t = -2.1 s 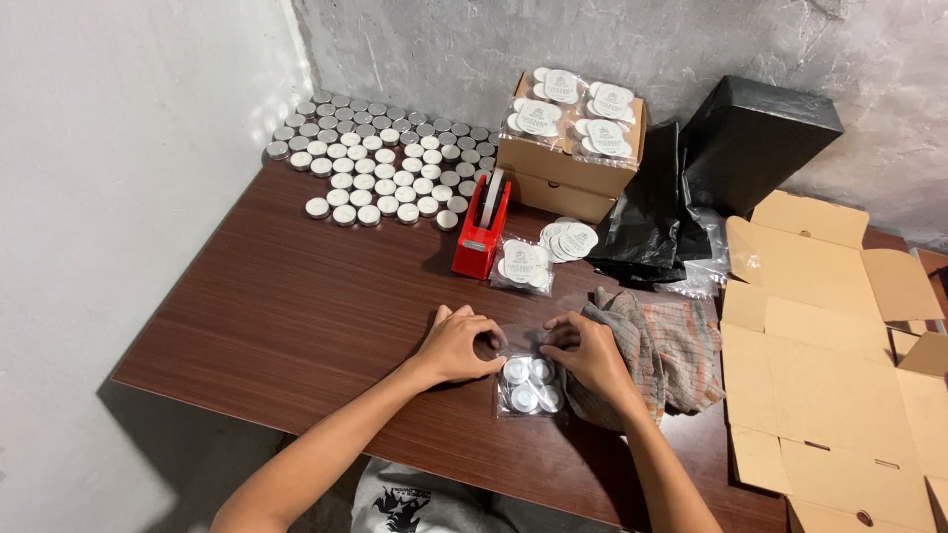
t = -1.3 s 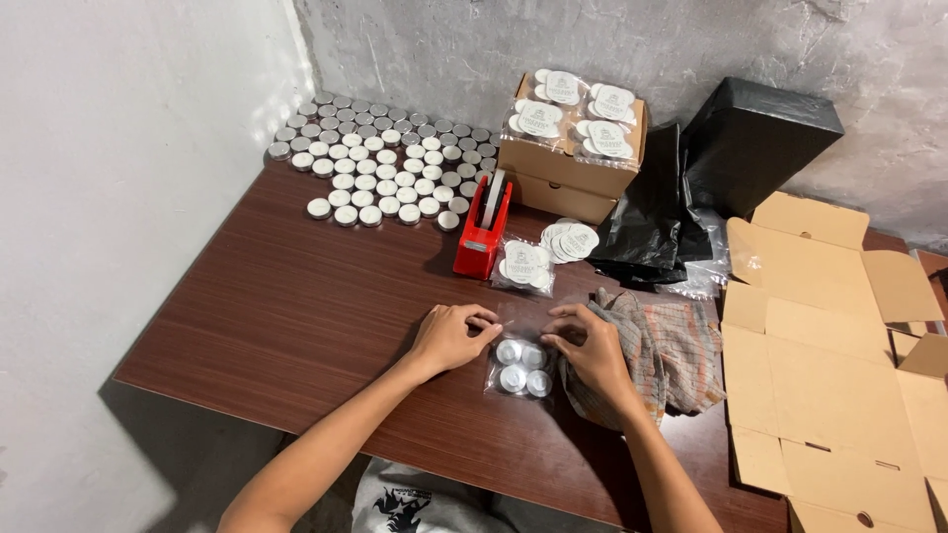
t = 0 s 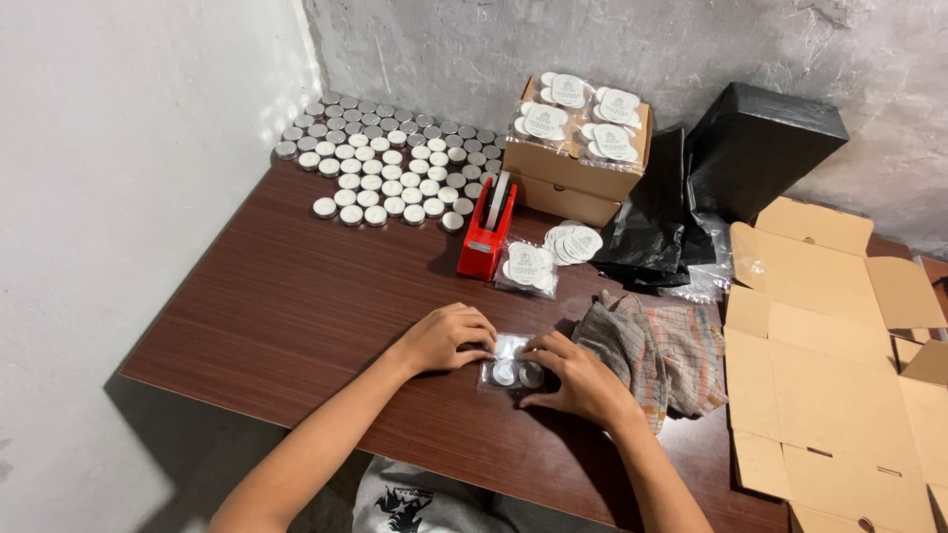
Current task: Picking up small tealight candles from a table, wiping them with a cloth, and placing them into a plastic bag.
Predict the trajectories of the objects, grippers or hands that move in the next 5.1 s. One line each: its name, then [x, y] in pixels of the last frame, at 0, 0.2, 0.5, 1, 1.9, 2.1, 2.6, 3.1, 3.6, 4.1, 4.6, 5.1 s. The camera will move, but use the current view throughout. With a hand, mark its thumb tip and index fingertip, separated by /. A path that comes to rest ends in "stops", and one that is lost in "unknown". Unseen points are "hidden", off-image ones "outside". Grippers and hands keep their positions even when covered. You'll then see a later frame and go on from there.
clear packet of tealight candles: [514, 366] [512, 352] [513, 345] stops
left hand: [491, 355]/[491, 350] [487, 344]/[491, 340] [495, 355]/[494, 342] [495, 353]/[483, 340] [485, 248]/[482, 245] [478, 256]/[477, 253] [464, 264]/[464, 264] [496, 329]/[494, 309] [503, 338]/[489, 320] [500, 340]/[488, 325] [496, 329]/[493, 318] [492, 370]/[499, 351]
right hand: [522, 403]/[521, 362] [526, 383]/[523, 356] [525, 375]/[521, 349] [525, 373]/[517, 355] [523, 373]/[513, 348] [524, 375]/[513, 348] [525, 374]/[515, 347] [524, 375]/[519, 349] [525, 375]/[514, 333] [526, 376]/[514, 343] stops

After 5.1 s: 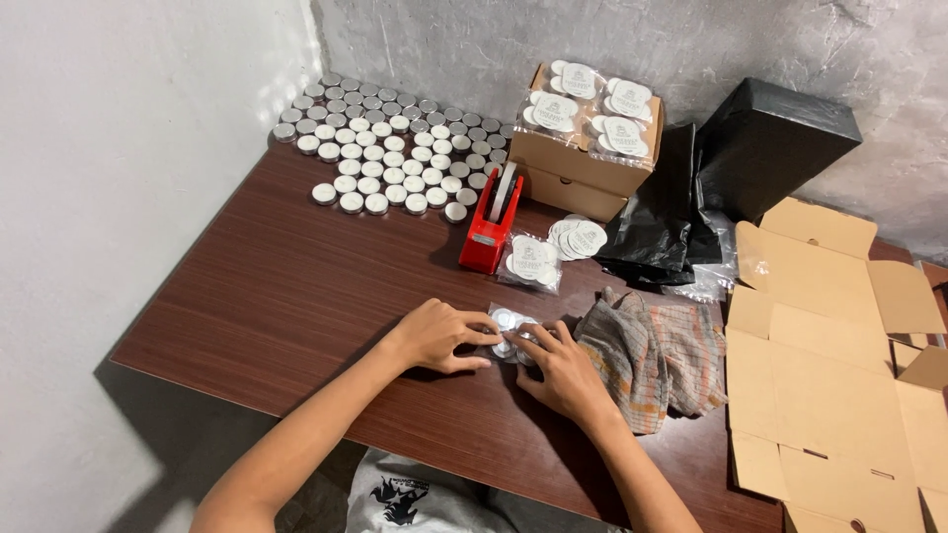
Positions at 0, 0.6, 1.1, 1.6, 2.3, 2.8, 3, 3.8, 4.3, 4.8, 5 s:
left hand: [492, 364]/[499, 345] [482, 359]/[496, 344] [482, 341]/[474, 332] [482, 338]/[477, 326] [487, 365]/[491, 319] [490, 366]/[492, 319] [491, 363]/[493, 317] [502, 339]/[496, 322] [502, 361]/[514, 323] [505, 337]/[502, 302] [494, 301]/[489, 281]
right hand: [524, 368]/[513, 342] [524, 369]/[512, 338] [525, 370]/[506, 338] [527, 370]/[506, 351] [522, 369]/[504, 346] [521, 369]/[504, 341] [522, 367]/[509, 325] [528, 352]/[540, 317] [528, 383]/[539, 349] [520, 361]/[525, 313] [527, 363]/[528, 313]

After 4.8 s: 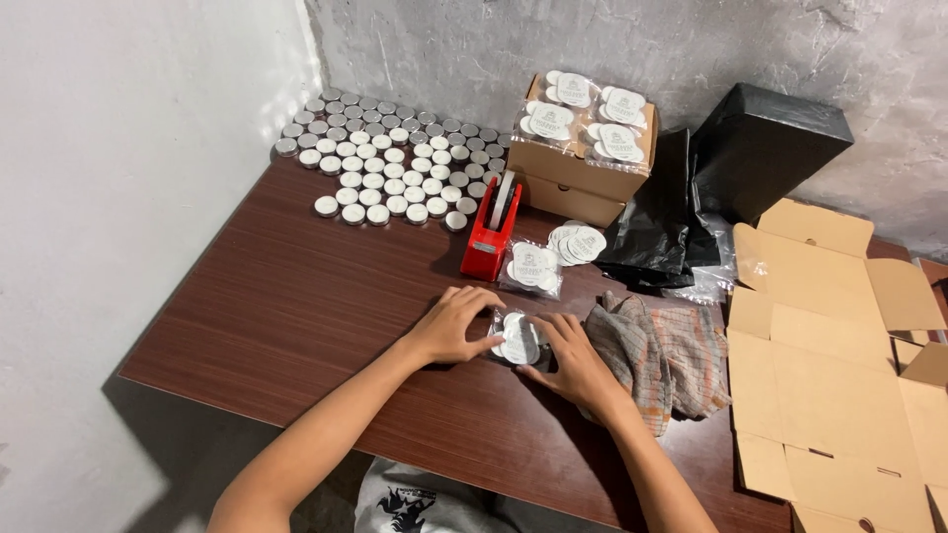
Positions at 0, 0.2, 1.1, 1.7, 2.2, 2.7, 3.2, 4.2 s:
clear packet of tealight candles: [518, 338] [520, 340] [537, 267] stops
white tealight candle: [416, 213] [416, 213] [416, 213] [420, 225] [468, 304] [477, 314] [472, 315] [509, 338]
clear plastic bag: [739, 268] [739, 268] [739, 268] [739, 268] [742, 274] [780, 263] [600, 358] [513, 352]
left hand: [507, 344]/[504, 309] [495, 309]/[490, 289] [451, 264]/[442, 253] [423, 249]/[422, 233] [464, 322]/[468, 305] [476, 332]/[488, 303] [474, 333]/[482, 304] [510, 358]/[519, 330]
right hand: [522, 368]/[526, 320] [530, 370]/[529, 320] [542, 301]/[540, 272] [583, 337]/[592, 318] [747, 263]/[760, 283] [776, 260]/[776, 266] [622, 338]/[618, 324] [594, 356]/[598, 325]

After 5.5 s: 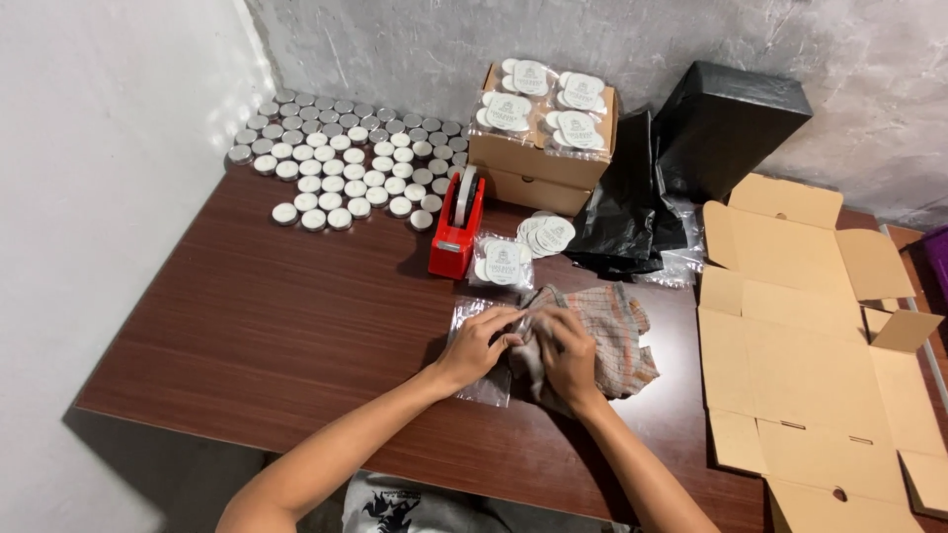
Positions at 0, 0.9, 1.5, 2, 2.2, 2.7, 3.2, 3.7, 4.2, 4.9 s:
right hand: [537, 319]/[528, 315] [536, 333]/[535, 321] [527, 342]/[522, 342] [531, 337]/[527, 334] [517, 354]/[516, 350] [541, 331]/[540, 329] [526, 347]/[520, 349] [521, 348]/[515, 352] [537, 335]/[532, 334] [534, 343]/[540, 350]

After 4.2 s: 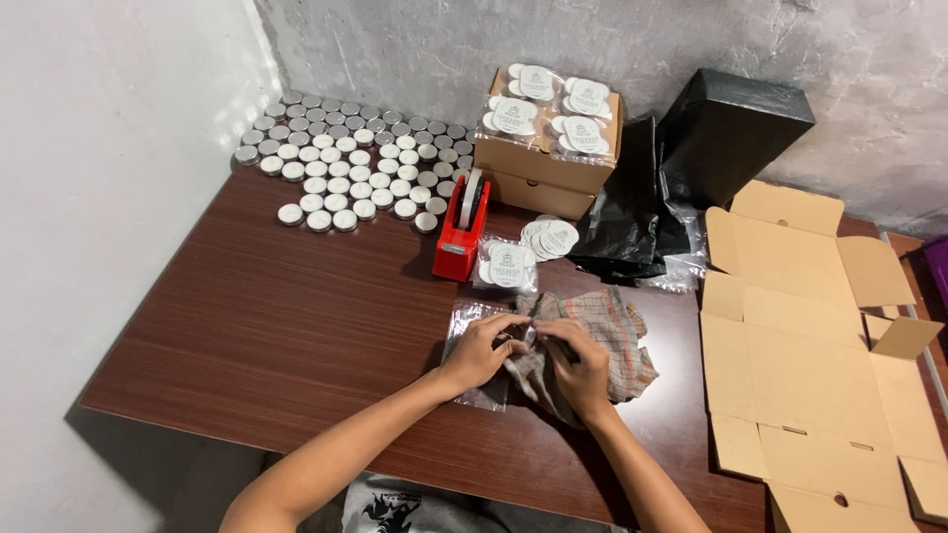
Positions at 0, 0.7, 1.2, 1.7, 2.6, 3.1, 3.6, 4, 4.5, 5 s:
white tealight candle: [529, 333] [525, 329] [528, 336] [524, 328] [528, 329] [523, 326] [527, 330] [520, 330] [511, 324] [508, 347]
left hand: [525, 342]/[529, 321] [526, 337]/[525, 313] [522, 340]/[526, 320] [520, 338]/[526, 315] [524, 335]/[534, 316] [522, 334]/[527, 313] [534, 343]/[532, 319] [524, 342]/[525, 322] [516, 340]/[522, 309] [503, 379]/[506, 318]
right hand: [542, 335]/[538, 334] [539, 343]/[545, 350] [542, 331]/[535, 332] [531, 337]/[522, 335] [542, 333]/[544, 330] [537, 332]/[531, 328] [545, 331]/[537, 321] [534, 342]/[521, 339] [579, 330]/[574, 312] [529, 359]/[516, 350]

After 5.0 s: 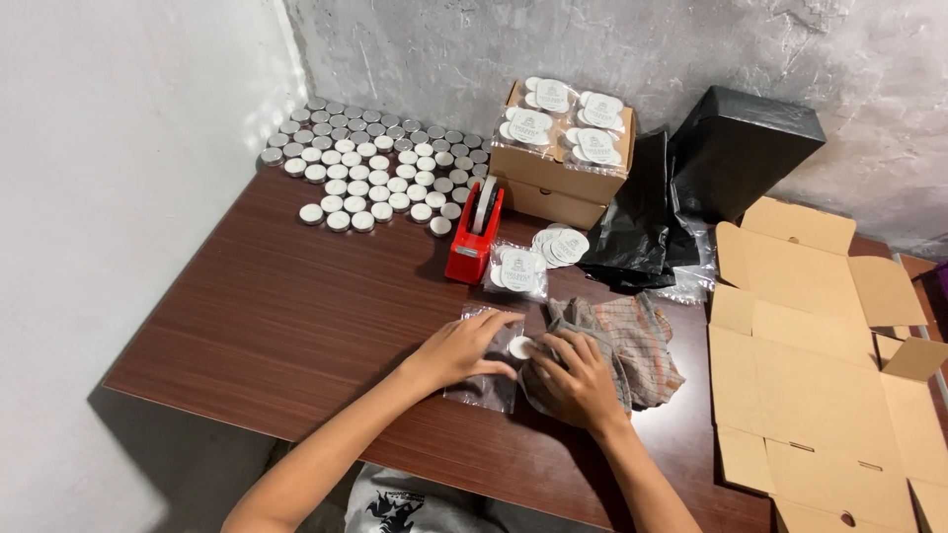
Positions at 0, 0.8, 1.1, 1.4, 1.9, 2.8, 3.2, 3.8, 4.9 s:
white tealight candle: [520, 346] [487, 363] [484, 367] [486, 366] [481, 374] [489, 331] stops
clear plastic bag: [484, 360] [489, 346] [489, 349] [488, 346] [489, 342] [484, 338] [476, 350] [482, 359] [472, 344]
left hand: [513, 379]/[519, 320] [468, 389]/[470, 386] [461, 381]/[467, 379] [462, 380]/[464, 375] [468, 374]/[471, 363] [462, 377]/[468, 371] [454, 391]/[460, 389] [455, 395]/[460, 391] [375, 247]/[373, 232]
right hand: [539, 362]/[527, 352] [505, 376]/[507, 370] [506, 377]/[503, 368] [508, 377]/[503, 362] [501, 390]/[494, 372] [485, 410]/[486, 376] [489, 384]/[495, 351] [488, 385]/[495, 360] [492, 381]/[504, 325]

